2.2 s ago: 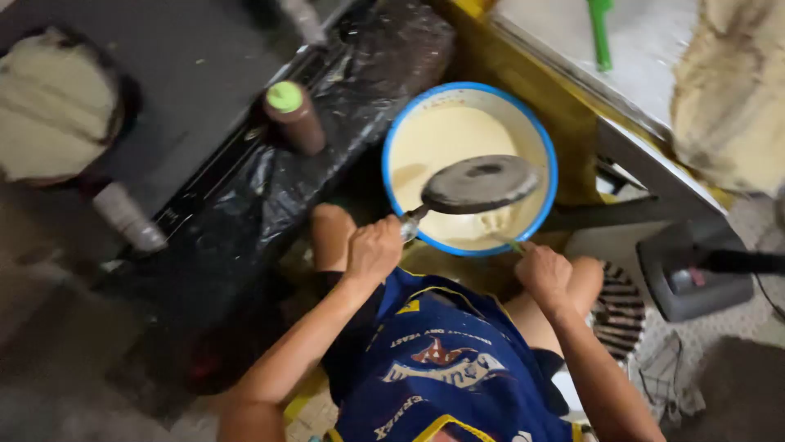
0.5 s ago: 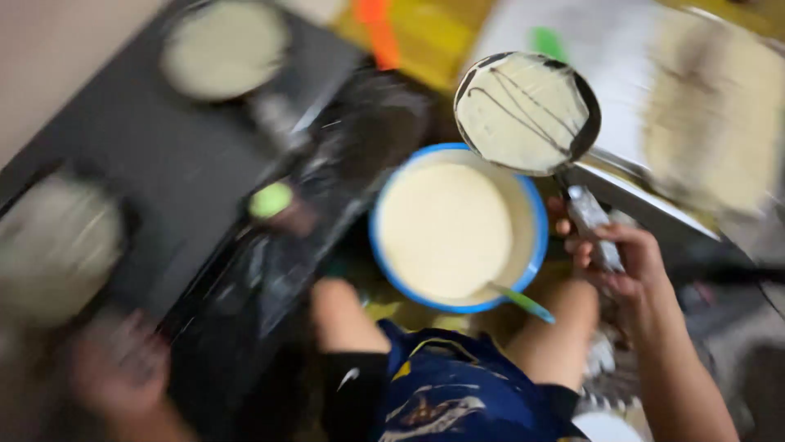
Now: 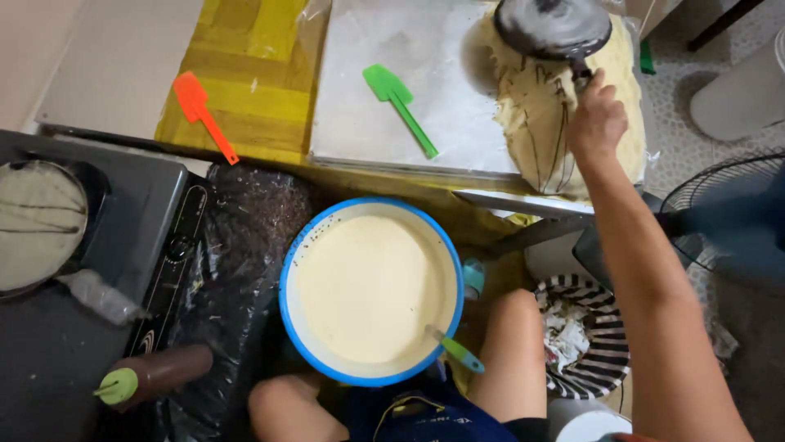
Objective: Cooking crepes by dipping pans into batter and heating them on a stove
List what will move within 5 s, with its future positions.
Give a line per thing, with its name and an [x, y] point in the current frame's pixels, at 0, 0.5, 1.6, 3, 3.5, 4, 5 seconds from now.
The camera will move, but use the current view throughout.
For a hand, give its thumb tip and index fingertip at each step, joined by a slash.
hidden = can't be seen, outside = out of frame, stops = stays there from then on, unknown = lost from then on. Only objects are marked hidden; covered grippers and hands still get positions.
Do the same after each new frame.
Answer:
small frying pan with wrapped handle: [552, 25] [534, 16] [151, 435] [172, 424] [437, 351] [426, 320] [346, 311]
ladle with green handle: [449, 344] [449, 344] hidden hidden hidden hidden [457, 326]
chocolate squeeze bottle with green cap: [157, 373] [157, 373] [176, 341] [193, 310] [195, 321] stops
right hand: [594, 113]/[606, 69] [587, 77]/[588, 40] [199, 348]/[199, 304] [214, 309]/[220, 279] [396, 315]/[400, 286] [646, 325]/[650, 322] [533, 301]/[536, 294]

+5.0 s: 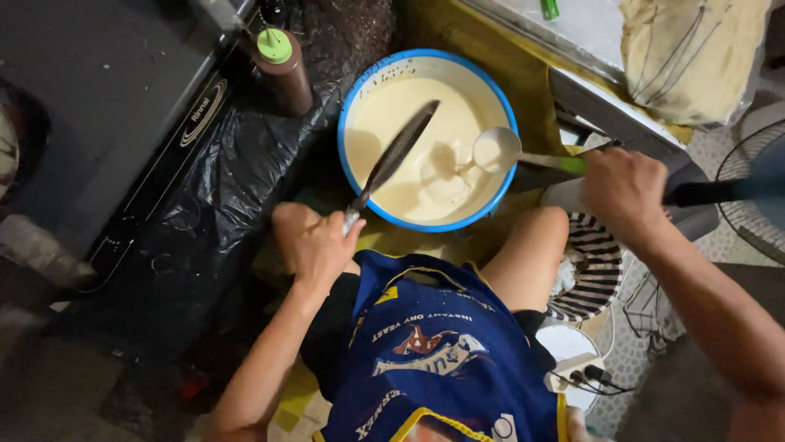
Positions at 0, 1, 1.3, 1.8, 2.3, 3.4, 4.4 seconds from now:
small frying pan with wrapped handle: [402, 145] [395, 115] [397, 84] [452, 166] [478, 151] [498, 111] [497, 126]
ladle with green handle: [534, 158] [470, 96] [490, 130] [507, 166] [550, 139] [514, 147] [561, 86]
left hand: [363, 221]/[339, 227] [373, 205]/[384, 222] [407, 203]/[404, 216] [421, 198]/[408, 215] [433, 243]/[427, 244] [431, 231]/[420, 234] [428, 223]/[423, 236]
right hand: [591, 178]/[593, 176] [544, 160]/[539, 122] [574, 188]/[560, 161] [564, 220]/[566, 194] [613, 213]/[613, 175] [629, 206]/[605, 184] [639, 168]/[621, 139]

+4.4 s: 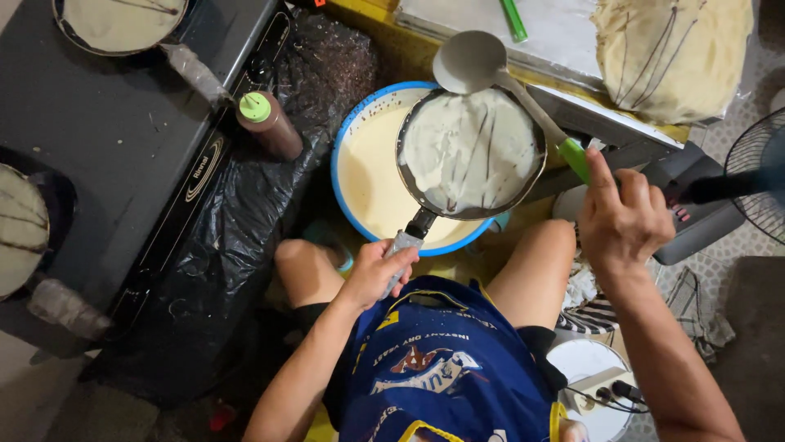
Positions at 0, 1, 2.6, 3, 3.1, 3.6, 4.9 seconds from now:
small frying pan with wrapped handle: [471, 150] [411, 161] [142, 1] [158, 23] stops
small frying pan with wrapped handle: [123, 20] [123, 20] [526, 2] outside outside outside [184, 232]
ladle with green handle: [527, 106] [473, 219] [495, 225] stops
chocolate squeeze bottle with green cap: [270, 125] [270, 125] [270, 125] [270, 125] [270, 125] [270, 125] [264, 108]
left hand: [415, 249]/[413, 261] [383, 247]/[371, 249] [175, 74]/[193, 86] [103, 154]/[124, 154] unknown
right hand: [614, 178]/[589, 152] [508, 237]/[500, 235] [597, 123]/[580, 124] [701, 35]/outside [696, 30]/outside [717, 4]/outside [258, 130]/[274, 88]

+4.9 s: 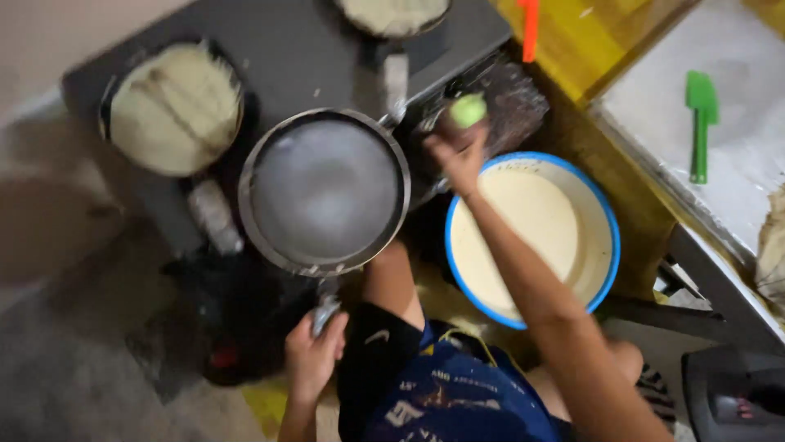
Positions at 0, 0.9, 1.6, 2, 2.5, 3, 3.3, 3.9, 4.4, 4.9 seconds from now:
small frying pan with wrapped handle: [324, 192] [539, 273] [272, 214] [489, 250] [515, 235] [516, 218] [502, 212] [560, 251] [578, 271] [546, 244]
ladle with green handle: [586, 331] [586, 331] [586, 331] [563, 311] [626, 308] [590, 263] [595, 234] [580, 276] [625, 282] [635, 307]
chocolate squeeze bottle with green cap: [459, 128] [616, 368] [398, 159] stops
left hand: [345, 319]/[340, 327] [484, 340]/[462, 354] [341, 350]/[339, 358] [437, 319]/[417, 338] [450, 280]/[425, 279] [468, 259]/[454, 275] [450, 265]/[448, 287] [503, 280]/[488, 300] [499, 315]/[481, 325] [479, 294]/[454, 291]
right hand: [434, 140]/[467, 112] [594, 360]/[612, 327] [404, 205]/[432, 158] [593, 328]/[592, 329] [688, 357]/[692, 345] [639, 338]/[651, 306] [643, 313]/[653, 282] [623, 349]/[634, 323] [652, 364]/[668, 341] [664, 380]/[676, 363]

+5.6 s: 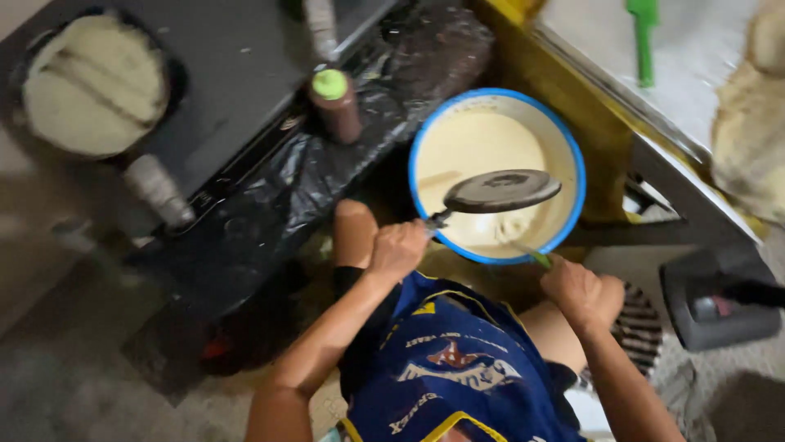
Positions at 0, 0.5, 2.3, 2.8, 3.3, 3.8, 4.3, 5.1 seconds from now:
small frying pan with wrapped handle: [94, 86] [94, 86] outside outside [246, 149] [364, 181] [508, 213] [156, 189]
small frying pan with wrapped handle: [502, 190] [489, 167] hidden hidden [134, 93] stops
ladle with green handle: [527, 249] hidden [544, 262] [544, 262] [544, 262] [544, 262] hidden hidden
chocolate squeeze bottle with green cap: [336, 106] [336, 106] [336, 106] [336, 106] [336, 106] [448, 166] [575, 268] [350, 113]
left hand: [421, 234]/[418, 225] [431, 235]/[436, 230] unknown
right hand: [556, 270]/[547, 274] [304, 212]/[314, 207] outside [762, 95]/outside [360, 167]/[381, 147] [424, 174]/[451, 139] [544, 268]/[563, 246] [334, 138]/[362, 93]

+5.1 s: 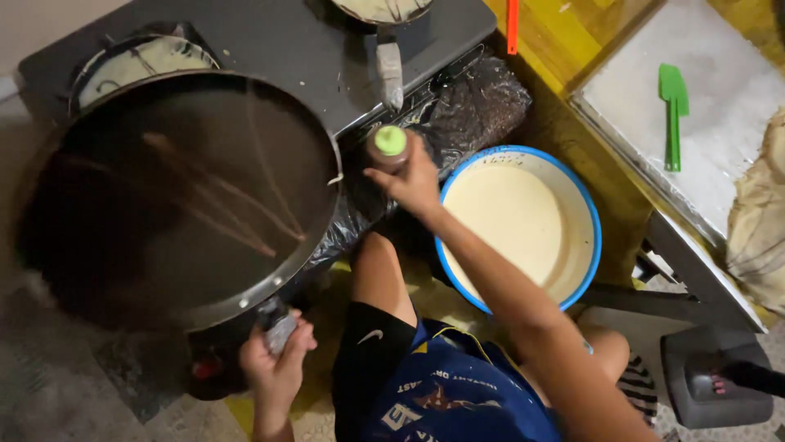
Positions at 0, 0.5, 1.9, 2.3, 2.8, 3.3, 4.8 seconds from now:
small frying pan with wrapped handle: [182, 199] [467, 223] [494, 209] [530, 205] [548, 253] [573, 259] [539, 228]
ladle with green handle: hidden [539, 305] [584, 224] [576, 267] [588, 265] [631, 272] [558, 307]
left hand: [308, 325]/[303, 318] [422, 312]/[406, 324] [446, 267]/[451, 287] [490, 279]/[488, 293] [495, 299]/[473, 303] [499, 313]/[488, 319] [452, 272]/[450, 256]
right hand: [372, 173]/[404, 133] [557, 320]/[563, 327] [627, 294]/[640, 263] [622, 336]/[632, 309] [616, 328]/[626, 309] [656, 344]/[674, 324] [556, 329]/[569, 310]

